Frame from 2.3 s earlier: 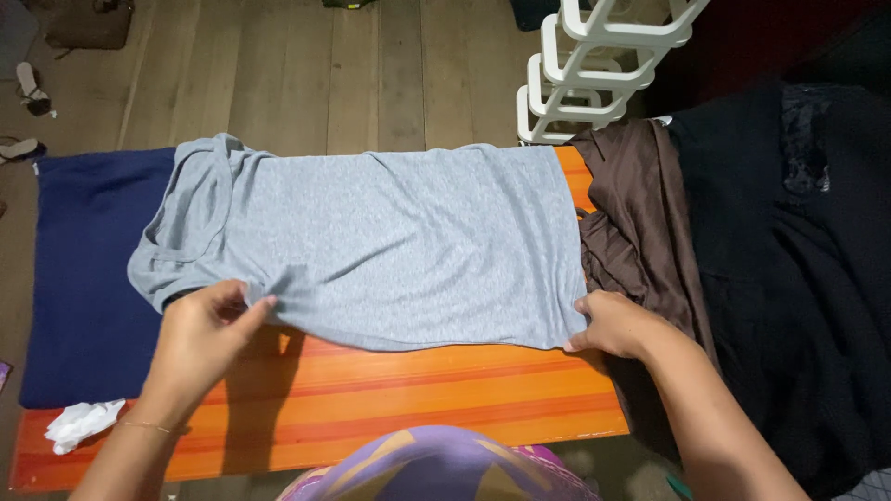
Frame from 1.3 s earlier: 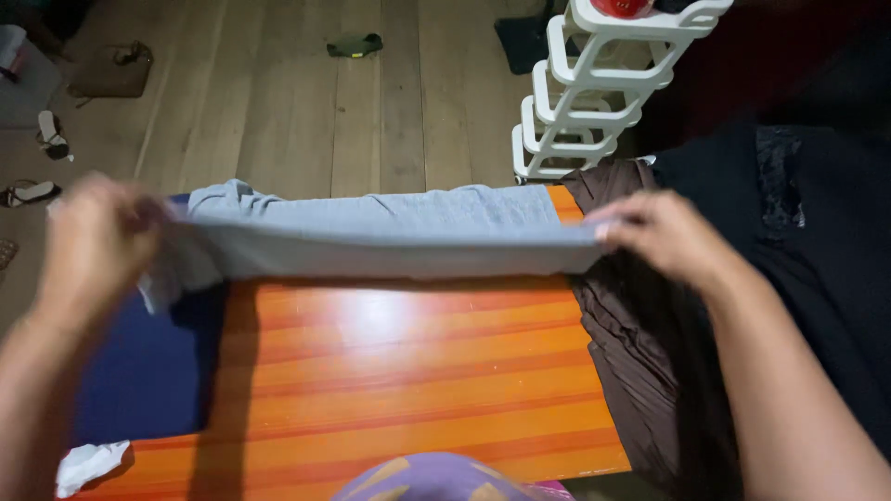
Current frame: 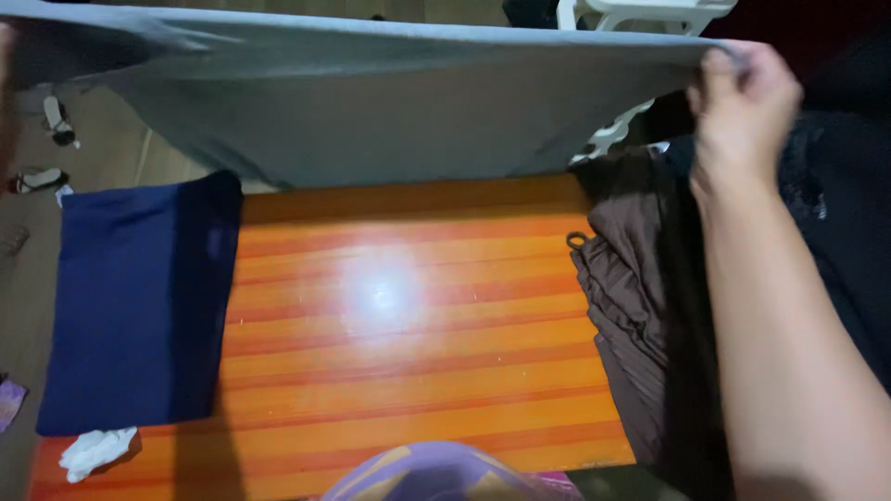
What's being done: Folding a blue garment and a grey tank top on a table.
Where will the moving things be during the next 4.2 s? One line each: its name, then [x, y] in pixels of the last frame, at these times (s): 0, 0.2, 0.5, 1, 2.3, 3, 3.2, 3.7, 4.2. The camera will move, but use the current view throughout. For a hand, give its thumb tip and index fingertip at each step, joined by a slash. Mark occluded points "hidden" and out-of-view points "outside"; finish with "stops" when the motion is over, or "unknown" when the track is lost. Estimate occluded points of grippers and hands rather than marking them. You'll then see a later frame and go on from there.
grey tank top: [397, 100] [353, 143] [396, 238] [376, 224] [339, 244] [344, 236] [339, 235] [342, 231] [357, 230]
right hand: [706, 58]/[703, 59] [704, 184]/[699, 188] [633, 304]/[638, 298] [605, 253]/[597, 258] [666, 283]/[652, 302] [558, 205]/[547, 209] [551, 202]/[543, 210] [502, 211]/[532, 185] [413, 256]/[424, 211]

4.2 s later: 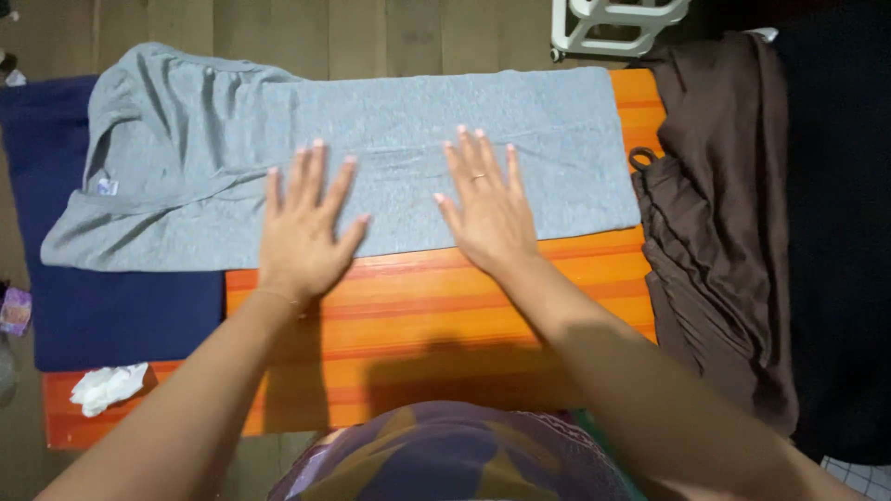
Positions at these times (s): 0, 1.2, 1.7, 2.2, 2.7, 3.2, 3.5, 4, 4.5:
grey tank top: [369, 164] [361, 170] [357, 166] [366, 219] [370, 229] [373, 217] [368, 226] [381, 226] [377, 234]
left hand: [366, 217]/[349, 156] [233, 251]/[263, 198] [97, 247]/[114, 190] [115, 334]/[128, 255] [314, 260]/[299, 187] [349, 191]/[332, 132] [314, 181]/[290, 125] [269, 140]/[275, 105] [273, 156]/[253, 127]
right hand: [438, 198]/[451, 141] [537, 220]/[515, 182] [628, 207]/[594, 163] [626, 290]/[598, 235] [492, 269]/[502, 206] [467, 195]/[477, 136] [521, 156]/[541, 103] [543, 122]/[538, 90] [564, 124]/[569, 109]

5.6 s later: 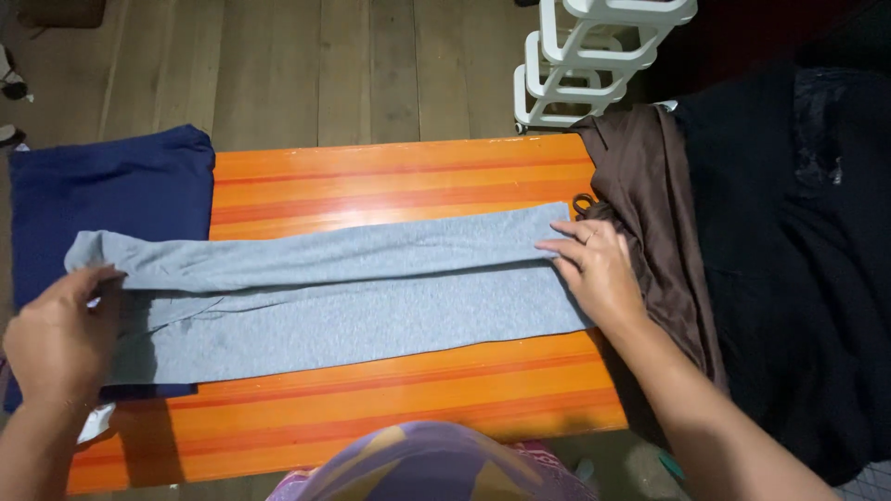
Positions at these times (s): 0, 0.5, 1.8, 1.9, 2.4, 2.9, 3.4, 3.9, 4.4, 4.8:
grey tank top: [348, 295] [348, 296] [358, 289] [356, 288] [340, 290] [335, 291] [332, 290] [372, 279] [460, 259] [401, 270]
left hand: [106, 286]/[108, 279] [134, 313]/[99, 297] [345, 263]/[337, 217] [344, 266]/[336, 218] [321, 274]/[313, 227] [318, 275]/[311, 228] [317, 273]/[310, 227] [343, 275]/[340, 230] [341, 261]/[332, 215] [368, 219]/[402, 227]
right hand: [557, 261]/[542, 243] [562, 257]/[552, 238] [397, 259]/[402, 211] [392, 267]/[395, 219] [507, 243]/[525, 206] [538, 223]/[582, 201] [531, 229]/[561, 234] [582, 208]/[581, 202] [679, 178]/[691, 178] [446, 219]/[463, 201]

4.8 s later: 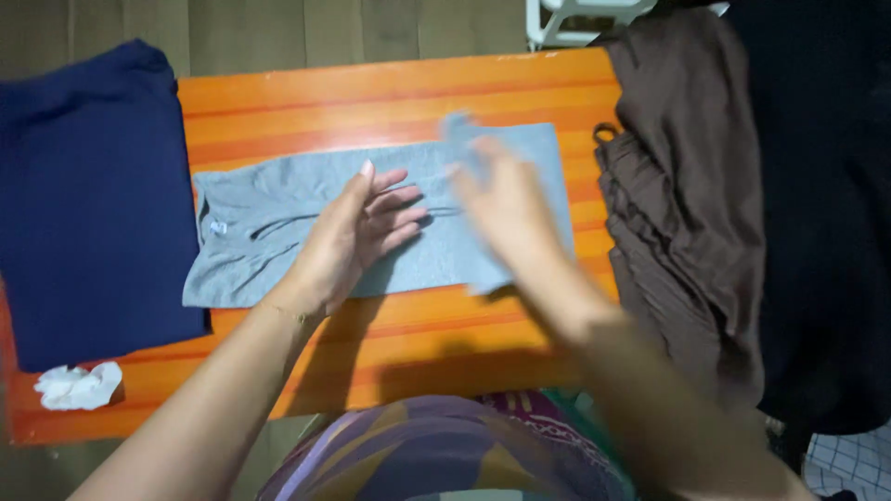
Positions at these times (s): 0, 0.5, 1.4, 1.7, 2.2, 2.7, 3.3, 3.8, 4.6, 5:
grey tank top: [404, 230] [382, 213] [341, 221] [340, 223] [352, 225] [346, 233] [348, 215] [371, 63] [385, 184] [383, 185]
left hand: [364, 172]/[403, 180] [374, 175]/[380, 171] [230, 193]/[235, 196] [291, 203]/[245, 151] [342, 223]/[327, 169] [276, 208]/[261, 155] [259, 203]/[242, 169] [251, 158]/[252, 133] [302, 252]/[290, 247] [295, 260]/[284, 257]
right hand: [455, 172]/[474, 149] [442, 165]/[433, 151] [400, 213]/[401, 164] [399, 215]/[400, 166] [402, 216]/[401, 163] [438, 182]/[441, 144] [455, 153]/[470, 148] [528, 139]/[512, 91] [498, 232]/[501, 222] [494, 239]/[498, 222]

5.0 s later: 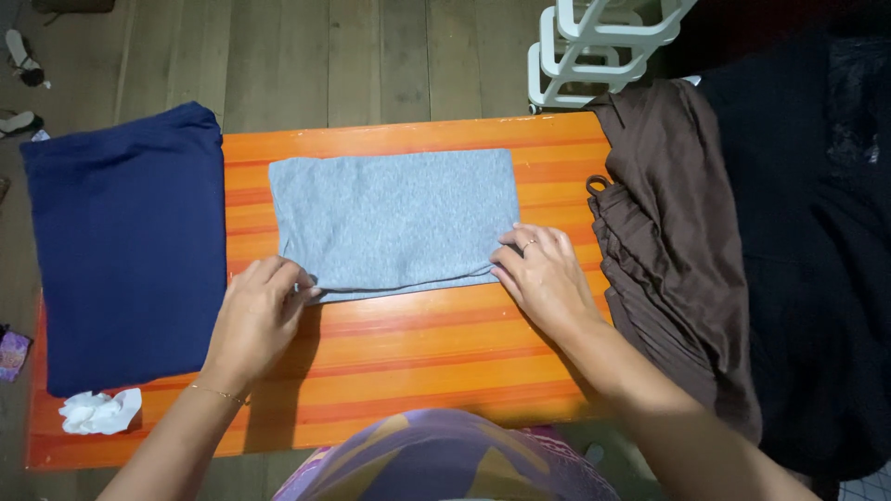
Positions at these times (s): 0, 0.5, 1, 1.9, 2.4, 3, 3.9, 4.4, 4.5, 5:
grey tank top: [394, 223] [392, 224] [394, 225] [395, 221] [393, 225] [411, 232] [406, 252] [404, 283] [399, 283] [279, 226]
left hand: [311, 289]/[301, 286] [315, 289]/[303, 285] [316, 290]/[305, 285] [400, 253]/[376, 200] [371, 283]/[354, 232] [353, 230]/[342, 176] [387, 286]/[386, 291] [366, 281]/[380, 279] [361, 283]/[377, 274] [209, 235]/[238, 172]
right hand: [495, 273]/[498, 258] [496, 273]/[503, 265] [498, 273]/[503, 263] [415, 207]/[414, 167] [433, 205]/[446, 159] [466, 249]/[490, 242] [425, 245]/[424, 250] [424, 251]/[402, 263] [426, 245]/[400, 264] [307, 164]/[291, 169]

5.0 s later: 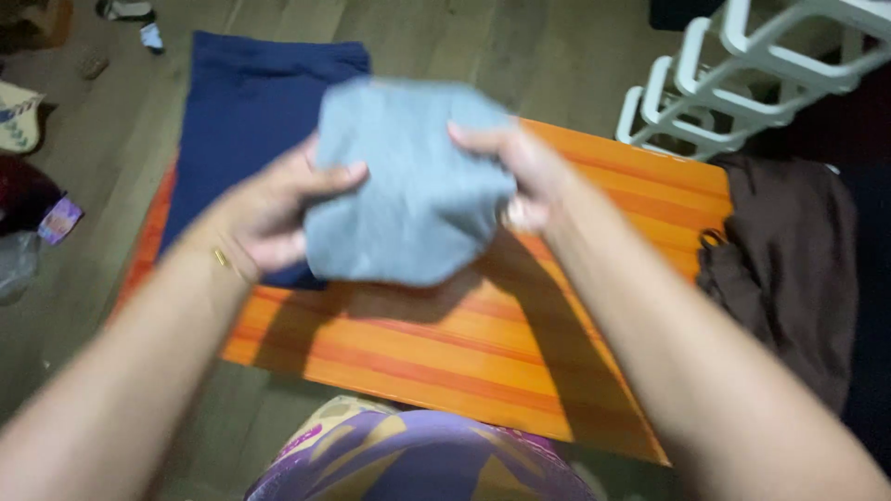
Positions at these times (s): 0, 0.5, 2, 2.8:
grey tank top: [406, 181] [304, 135] [325, 155] [312, 151]
left hand: [363, 170]/[389, 118] [243, 170]/[251, 154] [295, 100]/[280, 54] [260, 122]/[241, 106]
right hand: [451, 129]/[423, 130] [339, 115]/[339, 106] [367, 105]/[361, 80] [367, 156]/[375, 116]

